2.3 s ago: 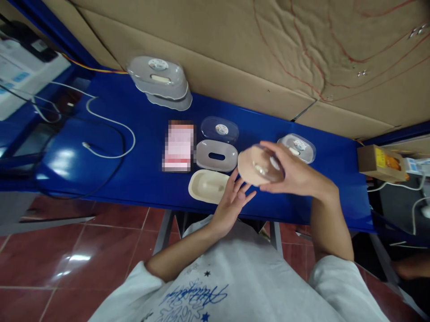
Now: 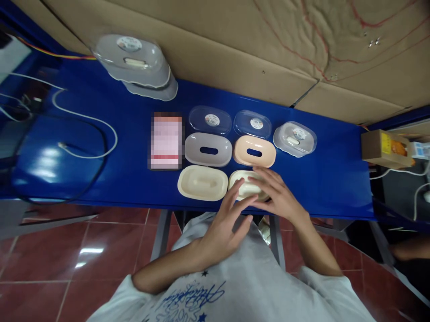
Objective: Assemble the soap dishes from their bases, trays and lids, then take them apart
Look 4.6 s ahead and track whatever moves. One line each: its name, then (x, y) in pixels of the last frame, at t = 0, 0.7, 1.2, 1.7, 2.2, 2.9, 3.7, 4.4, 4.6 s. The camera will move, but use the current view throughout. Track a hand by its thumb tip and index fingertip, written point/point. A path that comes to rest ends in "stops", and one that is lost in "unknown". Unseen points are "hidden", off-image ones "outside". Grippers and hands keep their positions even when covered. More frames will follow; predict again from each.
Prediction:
cream oval soap dish base: (202, 183) (202, 183) (202, 183) (202, 183) (202, 183) (202, 183) (193, 187) (196, 192) (198, 190)
clear oval lid with sticker: (296, 137) (303, 178) (291, 136) (290, 133) stops
gray slotted soap tray: (294, 140) (293, 178) (263, 200) (276, 199) (291, 160) stops
cream oval soap dish base: hidden hidden (263, 199) (276, 200) (270, 205) (291, 188) (283, 190) stops
left hand: (250, 220)/(259, 196) (281, 222)/(263, 167) (265, 214)/(246, 174) (283, 223)/(262, 174) (280, 226)/(260, 179) (228, 211)/(235, 199) (177, 211)/(171, 201) (192, 194)/(198, 181) (185, 192)/(198, 178)
right hand: (254, 198)/(251, 176) (288, 199)/(302, 154) (286, 149)/(295, 124) (275, 226)/(272, 180) (285, 176)/(292, 151) (289, 201)/(287, 184) (209, 217)/(197, 209) (209, 178)/(197, 164) (215, 166)/(204, 157)

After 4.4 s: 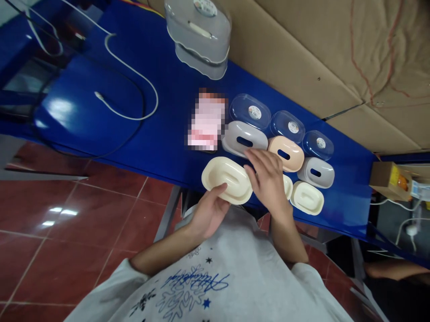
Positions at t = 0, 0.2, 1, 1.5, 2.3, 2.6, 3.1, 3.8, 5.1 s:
clear oval lid with sticker: (251, 112) (251, 112) (251, 112) (251, 112) (252, 145) (249, 167) (248, 167) (248, 147) (254, 120)
gray slotted soap tray: (245, 140) (246, 139) (242, 167) (239, 171) (238, 165) (243, 167) (240, 166) (241, 149) (251, 122)
cream oval soap dish base: (227, 180) (229, 178) (218, 166) (239, 172) (240, 166) hidden hidden hidden hidden
cream oval soap dish base: (286, 187) (286, 187) (286, 187) (286, 187) (286, 187) (286, 187) (286, 187) (286, 187) (255, 179)
left hand: (229, 181)/(230, 169) (225, 177)/(230, 166) (230, 172)/(240, 157) (230, 170)/(239, 158) (218, 157)/(240, 148) (230, 158)/(256, 155) (225, 166)/(250, 156) (229, 150)/(244, 142) (247, 176)/(253, 166)
right hand: (247, 169)/(240, 153) (251, 158)/(242, 147) (249, 197)/(242, 181) (259, 175)/(248, 159) (244, 165)/(253, 126) (239, 190)/(255, 153) (236, 192)/(256, 154) (240, 167)/(252, 130) (281, 170)/(284, 153)

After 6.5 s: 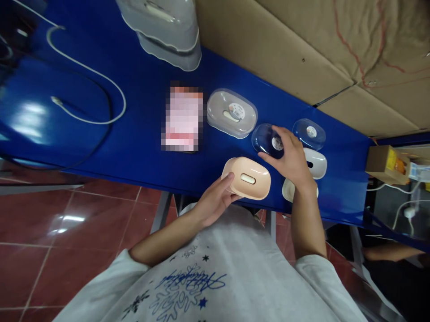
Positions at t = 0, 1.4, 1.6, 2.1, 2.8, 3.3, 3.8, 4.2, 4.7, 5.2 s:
clear oval lid with sticker: (269, 141) (257, 178) (267, 159) (282, 126) stops
peach slotted soap tray: (247, 178) (251, 178) (262, 159) (279, 129) stops
clear oval lid with sticker: (309, 133) (309, 133) (309, 133) (309, 133) (309, 133) (309, 133) (309, 133) (306, 153) (264, 186) (259, 183)
gray slotted soap tray: (312, 164) (312, 164) (312, 164) (312, 164) (312, 164) (269, 172) (256, 175) (261, 182) (260, 185) (255, 182)
cream oval soap dish base: (290, 191) (290, 191) (290, 191) (290, 191) (256, 181) (246, 176) (256, 176) (261, 183) hidden hidden
left hand: (237, 174)/(242, 164) (238, 170)/(253, 168) (237, 168)/(244, 157) (249, 181)/(257, 172) (240, 171)/(255, 168) (239, 167)/(254, 163) (237, 167)/(244, 157) (249, 175)/(256, 172) (247, 169)/(261, 175) (241, 172)/(255, 176)
right hand: (261, 154)/(272, 127) (243, 196)/(258, 162) (255, 175)/(267, 145) (303, 174)/(298, 163) (283, 187)/(280, 173) (260, 191)/(263, 173) (300, 160)/(305, 138) (293, 164)/(314, 142) (257, 209)/(261, 184) (248, 202)/(259, 177)

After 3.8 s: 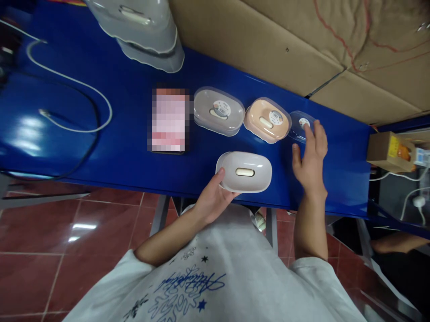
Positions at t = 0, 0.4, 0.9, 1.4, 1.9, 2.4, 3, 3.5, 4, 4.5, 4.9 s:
clear oval lid with sticker: (219, 111) (219, 111) (219, 111) (219, 111) (219, 111) (219, 111) (214, 147) (214, 106) (221, 105) stops
gray slotted soap tray: (218, 114) (218, 114) (218, 114) (218, 114) (218, 114) (218, 114) (211, 151) (211, 174) (211, 171) (222, 136) (218, 141)
cream oval soap dish base: hidden hidden hidden hidden hidden hidden hidden (212, 174) (216, 172) (203, 178) (205, 181)
clear oval lid with sticker: (303, 125) (300, 145) (255, 182) (249, 179) (279, 173) (299, 147) stops
gray slotted soap tray: (245, 172) (250, 178) (249, 181) (243, 179) (274, 173) (296, 150) stops
left hand: (225, 165)/(234, 154) (238, 172)/(247, 169) (235, 166)/(252, 171) (228, 169)/(246, 173) (243, 171)/(247, 159) (231, 175)/(242, 170) (184, 157)/(209, 151) (177, 165)/(205, 161) (181, 161)/(209, 157) (169, 171)/(197, 164) (188, 182)/(180, 163)
right hand: (292, 152)/(295, 130) (288, 157)/(307, 133) (250, 206)/(250, 180) (242, 199)/(248, 173) (269, 190)/(286, 158) (272, 151)/(297, 112) (211, 170)/(211, 132) (209, 124)/(213, 91) (207, 200)/(204, 145) (217, 157)/(219, 114) (214, 161)/(214, 122)

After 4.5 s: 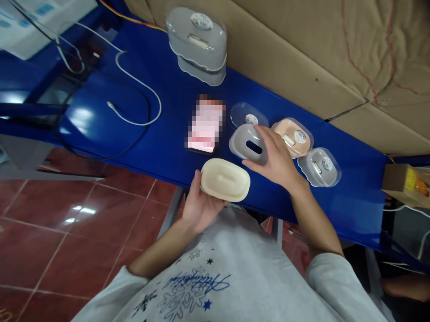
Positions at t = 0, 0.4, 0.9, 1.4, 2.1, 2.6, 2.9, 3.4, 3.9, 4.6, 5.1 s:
cream oval soap dish base: (225, 180) (227, 183) (235, 179) (232, 176) stops
clear oval lid with sticker: (294, 137) (294, 137) (294, 137) (298, 151) (288, 133) (293, 132) stops
peach slotted soap tray: (291, 140) (291, 140) (291, 140) (290, 151) (271, 186) (276, 183) (295, 164) (284, 156) stops
cream oval soap dish base: hidden hidden hidden hidden (280, 189) (288, 186) (281, 190) (278, 199) (282, 191) (287, 187) (287, 187)
clear oval lid with sticker: (322, 165) (322, 165) (322, 165) (322, 165) (322, 165) (322, 165) (322, 165) (322, 165) (322, 165) (344, 169) (344, 167)
gray slotted soap tray: (318, 168) (318, 168) (318, 168) (318, 168) (318, 168) (318, 168) (318, 168) (318, 168) (318, 168) (331, 171) (289, 204)
left hand: (200, 168)/(222, 166) (216, 181)/(209, 163) (233, 189)/(233, 169) (270, 197)/(269, 173) (252, 174)/(267, 171) (258, 172)/(277, 171) (253, 177)/(267, 171) (254, 186)/(268, 183) (247, 203)/(254, 192) (271, 210)/(277, 200) (259, 187)/(280, 184)
right hand: (242, 163)/(251, 126) (238, 166)/(244, 132) (259, 162)/(261, 131) (282, 162)/(304, 124) (272, 148)/(287, 114) (266, 204)/(279, 165) (287, 181)/(302, 150) (272, 206)/(282, 167) (271, 206)/(273, 183) (319, 176)/(348, 151) (320, 177)/(348, 150)

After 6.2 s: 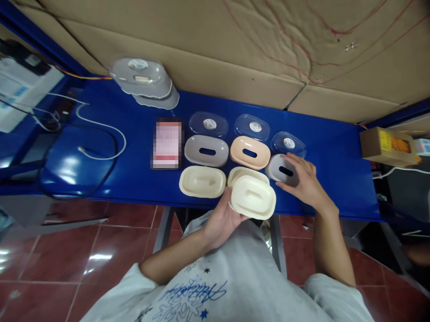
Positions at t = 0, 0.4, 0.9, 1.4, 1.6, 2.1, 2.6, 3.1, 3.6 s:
gray slotted soap tray: (207, 151) (207, 151) (207, 151) (207, 151) (207, 151) (207, 151) (190, 171) (197, 175) (198, 180)
cream oval soap dish base: (202, 182) (202, 182) (202, 182) (199, 182) (200, 181) (183, 186) (190, 192) (198, 177) (200, 181)
cream oval soap dish base: (253, 197) (261, 199) (287, 195) stops
left hand: (229, 184)/(251, 178) (244, 191)/(264, 185) (199, 199)/(208, 195) (178, 201)/(183, 196) (175, 205)/(180, 198) (165, 184)/(189, 179) (163, 177)/(193, 174) (172, 175)/(192, 169) (181, 180)/(193, 175)
right hand: (277, 181)/(283, 156) (262, 222)/(266, 180) (285, 206)/(285, 182) (208, 207)/(200, 189) (207, 198)/(203, 193) (198, 186)/(191, 176) (207, 189)/(195, 182) (214, 195)/(199, 189) (210, 143)/(199, 127)

